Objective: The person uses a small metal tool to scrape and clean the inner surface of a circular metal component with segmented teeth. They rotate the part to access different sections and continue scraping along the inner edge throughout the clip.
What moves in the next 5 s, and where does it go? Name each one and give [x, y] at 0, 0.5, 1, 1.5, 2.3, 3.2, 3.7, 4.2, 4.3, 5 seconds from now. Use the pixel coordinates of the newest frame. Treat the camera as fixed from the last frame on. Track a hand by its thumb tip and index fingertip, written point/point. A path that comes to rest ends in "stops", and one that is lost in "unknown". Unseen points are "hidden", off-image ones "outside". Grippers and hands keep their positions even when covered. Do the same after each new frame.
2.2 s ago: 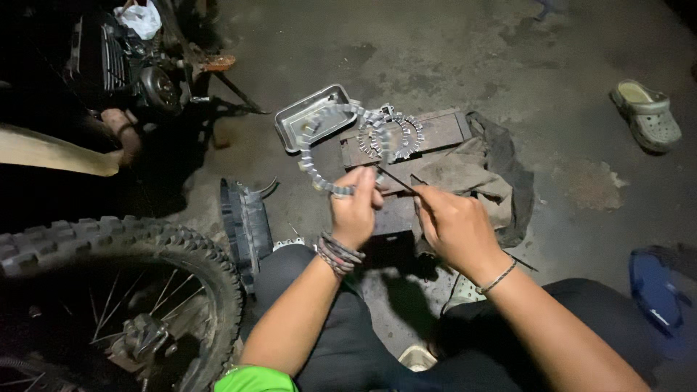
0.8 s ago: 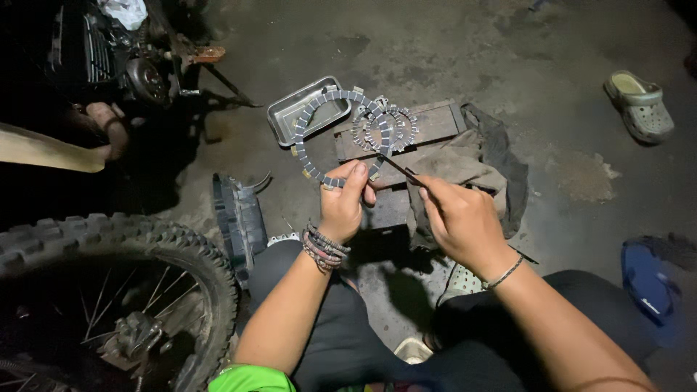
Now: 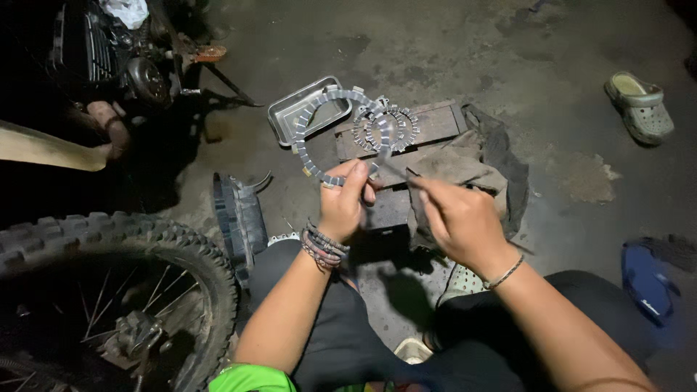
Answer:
segmented clutch plate ring: [343, 137] [343, 142] [341, 140] [345, 141] [375, 152] [322, 135] [346, 144] [352, 144] [364, 149] [324, 135]
thin dark metal scraping blade: [407, 179] [398, 188] [439, 153] [414, 174] [404, 175] [419, 174] [407, 176] [405, 175] [404, 175] [416, 172]
left hand: [364, 162]/[373, 185] [361, 165]/[376, 188] [358, 165]/[374, 192] [368, 165]/[377, 186] [392, 179]/[400, 202] [349, 162]/[366, 181] [370, 168]/[384, 192] [374, 170]/[383, 195] [381, 173]/[392, 198] [346, 159]/[362, 181]
right hand: [422, 194]/[412, 186] [416, 206]/[407, 196] [449, 172]/[445, 164] [429, 193]/[421, 182] [422, 191]/[419, 188] [432, 192]/[429, 187] [424, 193]/[420, 190] [424, 191]/[420, 188] [420, 190]/[417, 187] [432, 189]/[427, 186]

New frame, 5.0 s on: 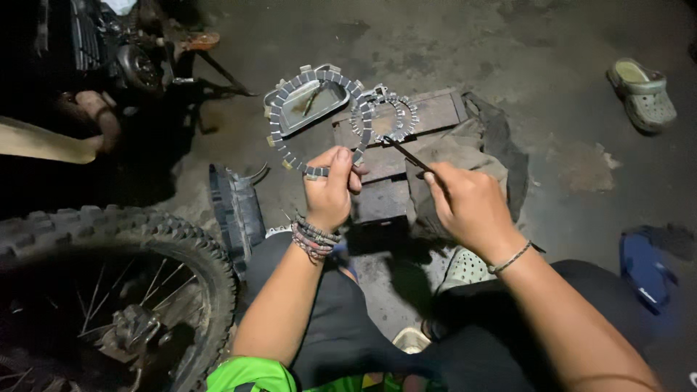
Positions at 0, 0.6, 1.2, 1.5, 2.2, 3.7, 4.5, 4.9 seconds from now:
segmented clutch plate ring: [320, 122] [359, 137] [351, 136] [307, 119] [343, 130] [335, 130] [361, 136] [324, 125]
thin dark metal scraping blade: [415, 160] [406, 170] [405, 176] [411, 161] [404, 167] [403, 165] [401, 159] [415, 163]
left hand: [343, 147]/[360, 170] [387, 164]/[391, 194] [374, 163]/[386, 188] [335, 145]/[353, 169] [368, 155]/[375, 187] [364, 158]/[373, 187] [382, 162]/[393, 188] [349, 149]/[365, 174]
right hand: [431, 178]/[426, 175] [419, 180]/[418, 177] [422, 184]/[416, 173] [430, 184]/[429, 183] [418, 181]/[413, 175] [419, 179]/[415, 175] [416, 173]/[416, 179] [436, 184]/[437, 187]

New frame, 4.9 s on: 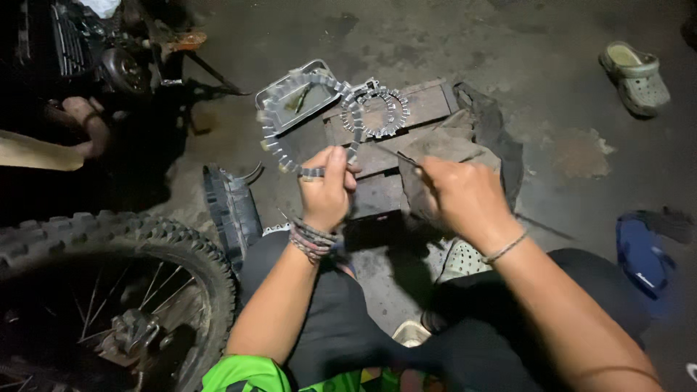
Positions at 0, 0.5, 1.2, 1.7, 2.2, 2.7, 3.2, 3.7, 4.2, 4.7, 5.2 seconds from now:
segmented clutch plate ring: [313, 124] [315, 127] [346, 136] [304, 122] [338, 133] [301, 124] [319, 128] [329, 130] [344, 136] [312, 124] [349, 135]
thin dark metal scraping blade: [406, 159] [395, 162] [394, 162] [395, 156] [389, 162] [412, 159] [395, 162] [399, 161] [391, 159] [398, 158] [394, 162]
left hand: [339, 147]/[356, 172] [344, 151]/[358, 180] [374, 162]/[383, 189] [332, 148]/[349, 169] [366, 159]/[372, 192] [329, 149]/[347, 173] [349, 152]/[357, 188] [356, 155]/[368, 182] [371, 161]/[383, 185] [338, 150]/[355, 174] [373, 163]/[376, 196]
right hand: [428, 179]/[430, 182] [412, 178]/[408, 174] [411, 180]/[406, 173] [414, 175]/[409, 170] [410, 178]/[405, 173] [435, 174]/[438, 184] [415, 178]/[409, 172] [418, 178]/[411, 172] [408, 176]/[404, 174] [418, 176]/[413, 172] [413, 182]/[407, 176]

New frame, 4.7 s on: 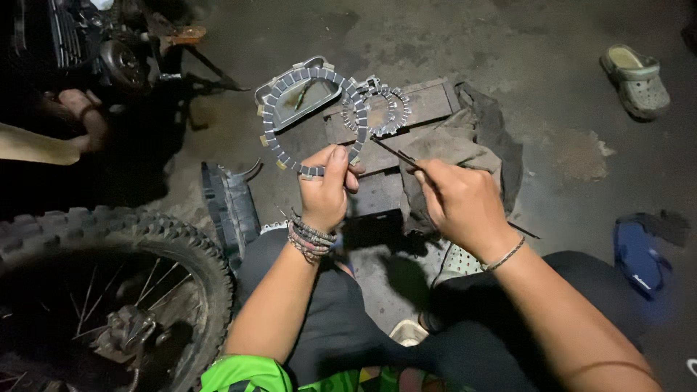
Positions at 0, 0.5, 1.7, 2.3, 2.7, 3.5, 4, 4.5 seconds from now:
segmented clutch plate ring: [315, 121] [353, 133] [335, 127] [357, 134] [303, 118] [344, 137] [308, 123] [322, 129]
left hand: [341, 148]/[357, 172] [377, 161]/[379, 194] [366, 154]/[372, 188] [384, 161]/[389, 192] [333, 146]/[349, 171] [374, 161]/[382, 190] [338, 150]/[353, 178] [356, 156]/[361, 188]
right hand: [422, 175]/[416, 172] [416, 181]/[410, 176] [416, 179]/[410, 172] [415, 177]/[411, 176] [429, 169]/[425, 170] [410, 174]/[404, 168] [439, 180]/[440, 182] [416, 177]/[411, 176]

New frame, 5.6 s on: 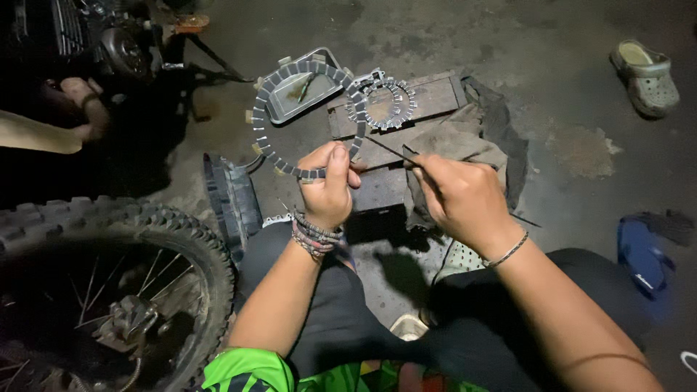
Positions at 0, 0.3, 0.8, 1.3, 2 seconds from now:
segmented clutch plate ring: [309, 119] [341, 131] [350, 128] [316, 117] [322, 119]
left hand: [341, 147]/[352, 177] [369, 155]/[373, 194] [375, 156]/[384, 185] [346, 143]/[359, 168] [349, 144]/[363, 175]

